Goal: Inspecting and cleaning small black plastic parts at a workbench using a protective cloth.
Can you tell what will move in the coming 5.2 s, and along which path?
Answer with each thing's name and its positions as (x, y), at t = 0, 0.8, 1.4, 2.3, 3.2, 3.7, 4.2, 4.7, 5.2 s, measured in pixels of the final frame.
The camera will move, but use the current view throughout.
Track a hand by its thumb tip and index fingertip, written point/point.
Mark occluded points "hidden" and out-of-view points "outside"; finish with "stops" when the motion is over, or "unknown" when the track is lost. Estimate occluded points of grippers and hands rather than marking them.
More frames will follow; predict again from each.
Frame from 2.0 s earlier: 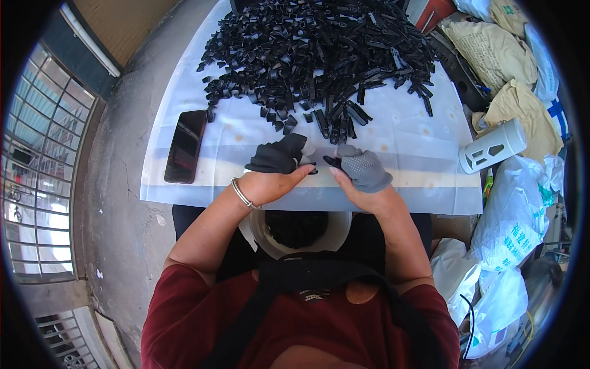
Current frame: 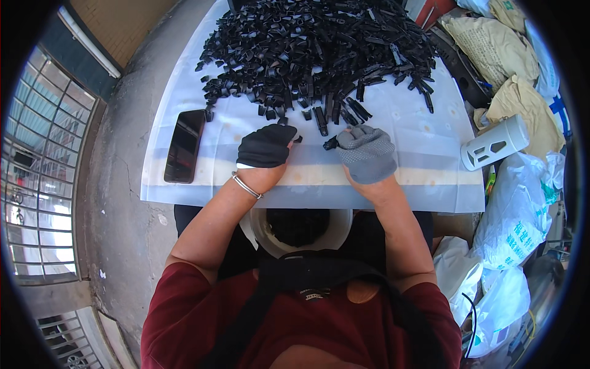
long black plastic clip arm: (331, 144) (319, 160) (316, 168) (311, 183) hidden hidden hidden hidden hidden
long black plastic clip arm: hidden (337, 139) (337, 139) (337, 139) (316, 161) (324, 161) (315, 166) hidden hidden
long black plastic clip arm: (320, 121) (320, 121) (320, 121) (320, 121) (320, 121) (320, 121) (320, 121) (321, 117) (323, 143)
small curved black plastic piece: (298, 139) (298, 139) (298, 139) (298, 139) (303, 150) (305, 157) hidden hidden hidden
left hand: (290, 143)/(291, 131) (301, 146)/(299, 162) (305, 153)/(302, 171) (308, 165)/(299, 180) (310, 161)/(303, 152) (302, 143)/(301, 160) (308, 155)/(305, 167) (283, 127)/(282, 119) (285, 144)/(290, 134)
right hand: (349, 152)/(340, 140) (326, 172)/(328, 161) (319, 180)/(321, 168) (311, 189)/(314, 183) (321, 173)/(321, 159) (327, 174)/(328, 161) (322, 179)/(323, 170) (331, 139)/(325, 125) (338, 152)/(333, 143)

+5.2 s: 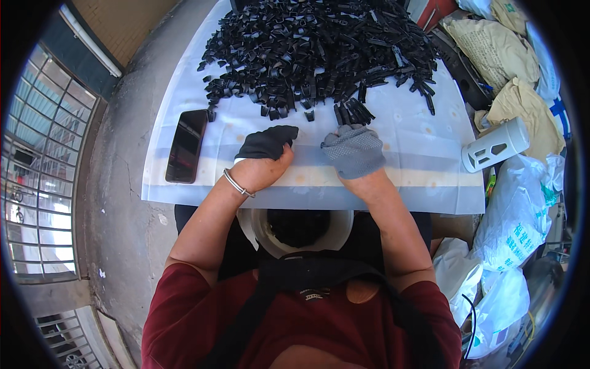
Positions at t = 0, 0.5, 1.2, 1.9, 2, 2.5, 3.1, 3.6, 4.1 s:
long black plastic clip arm: (325, 145) (340, 150) (318, 169) (319, 169) (318, 170) hidden hidden hidden hidden
long black plastic clip arm: hidden hidden hidden hidden hidden hidden (347, 132) (331, 160) (327, 158)
left hand: (287, 145)/(292, 135) (301, 158)/(301, 148) (314, 162)/(314, 164) (311, 153)/(306, 167) (313, 154)/(308, 168) (306, 140)/(296, 129) (309, 142)/(306, 133) (315, 165)/(315, 155) (317, 152)/(326, 154)
right hand: (341, 153)/(335, 144) (333, 160)/(336, 148) (312, 182)/(316, 165) (327, 184)/(331, 171) (324, 185)/(328, 173) (337, 160)/(344, 145) (353, 147)/(358, 140) (323, 170)/(326, 148) (321, 165)/(326, 151)

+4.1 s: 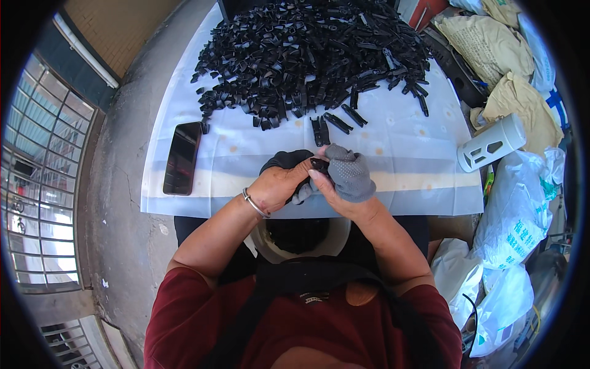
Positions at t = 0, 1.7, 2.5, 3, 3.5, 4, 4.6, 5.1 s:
long black plastic clip arm: (319, 165) (314, 163) (316, 169) (310, 179) hidden hidden hidden hidden
long black plastic clip arm: (324, 131) (324, 131) (324, 131) (324, 131) (324, 136) (324, 142) (314, 170) (321, 157)
left hand: (310, 160)/(319, 161) (308, 158)/(311, 170) (302, 151)/(297, 166) (309, 161)/(303, 173) (255, 106)/(253, 95) (253, 127)/(254, 116) (310, 176)/(313, 148) (301, 146)/(303, 160)
right hand: (314, 173)/(317, 159) (317, 174)/(316, 156) (323, 180)/(324, 167) (312, 187)/(311, 180) (327, 144)/(327, 133) (335, 148)/(339, 140) (319, 180)/(315, 161) (321, 168)/(323, 153)

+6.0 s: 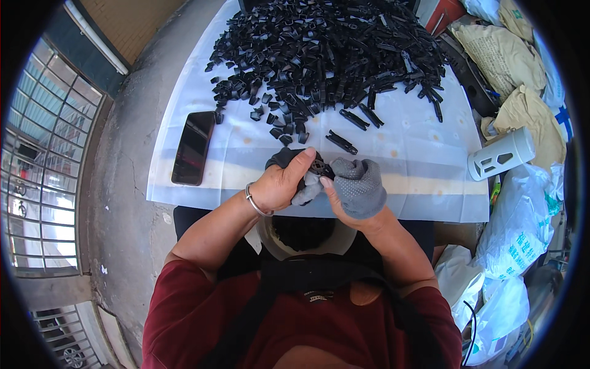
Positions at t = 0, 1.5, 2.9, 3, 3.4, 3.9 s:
long black plastic clip arm: (342, 142) (331, 145) (321, 172) (318, 176) hidden hidden
long black plastic clip arm: (354, 119) (354, 119) (354, 119) (354, 119) (354, 119) (346, 138)
left hand: (313, 150)/(323, 170) (288, 146)/(285, 134) (315, 156)/(309, 170) (314, 160)/(310, 174) (302, 140)/(290, 136) (289, 146)/(294, 128)
right hand: (325, 181)/(329, 178) (333, 165)/(335, 151) (324, 185)/(321, 178) (322, 187)/(315, 179) (342, 142)/(350, 130) (348, 147)/(349, 140)

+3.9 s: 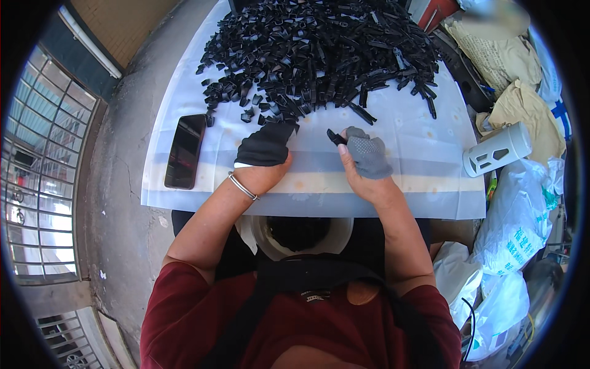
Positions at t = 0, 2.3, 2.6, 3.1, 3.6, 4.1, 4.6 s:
long black plastic clip arm: (337, 138) (315, 165) (306, 185) hidden hidden hidden hidden
long black plastic clip arm: (362, 113) (362, 113) (362, 113) (337, 130) (350, 125) (366, 118) (331, 157)
left hand: (281, 147)/(286, 129) (307, 152)/(305, 166) (307, 166)/(296, 171) (292, 140)/(295, 137) (293, 148)/(294, 137) (299, 144)/(298, 132) (307, 160)/(312, 152)
right hand: (340, 147)/(342, 140) (328, 176)/(329, 169) (311, 190)/(314, 177) (350, 136)/(350, 124) (316, 88)/(322, 72) (357, 127)/(362, 118) (322, 163)/(321, 150)

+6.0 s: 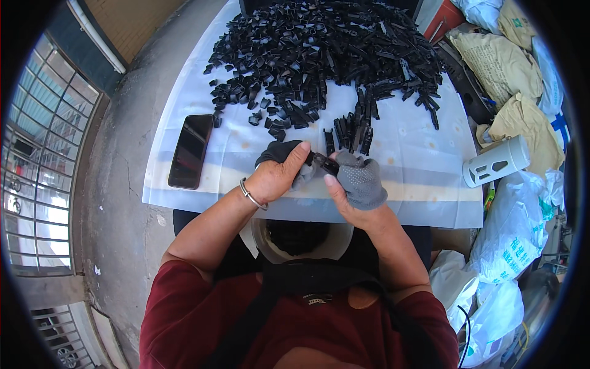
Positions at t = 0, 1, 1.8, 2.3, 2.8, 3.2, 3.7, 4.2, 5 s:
long black plastic clip arm: (329, 141) (328, 137) (324, 167) (330, 164) (323, 166) (319, 178) hidden hidden hidden
long black plastic clip arm: hidden hidden hidden hidden (353, 148) (353, 148) (344, 149) (334, 151) (318, 167)
left hand: (309, 144)/(307, 164) (283, 140)/(277, 131) (313, 163)/(316, 156) (320, 157)/(319, 169) (312, 151)/(310, 166) (313, 170)/(315, 179) (292, 143)/(282, 133) (297, 148)/(294, 136) (316, 155)/(317, 165)
right hand: (323, 181)/(326, 165) (336, 162)/(331, 151) (328, 177)/(329, 167) (330, 175)/(332, 164) (330, 182)/(333, 169) (318, 192)/(322, 186) (354, 166)/(349, 154) (339, 167)/(340, 159) (317, 179)/(321, 164)

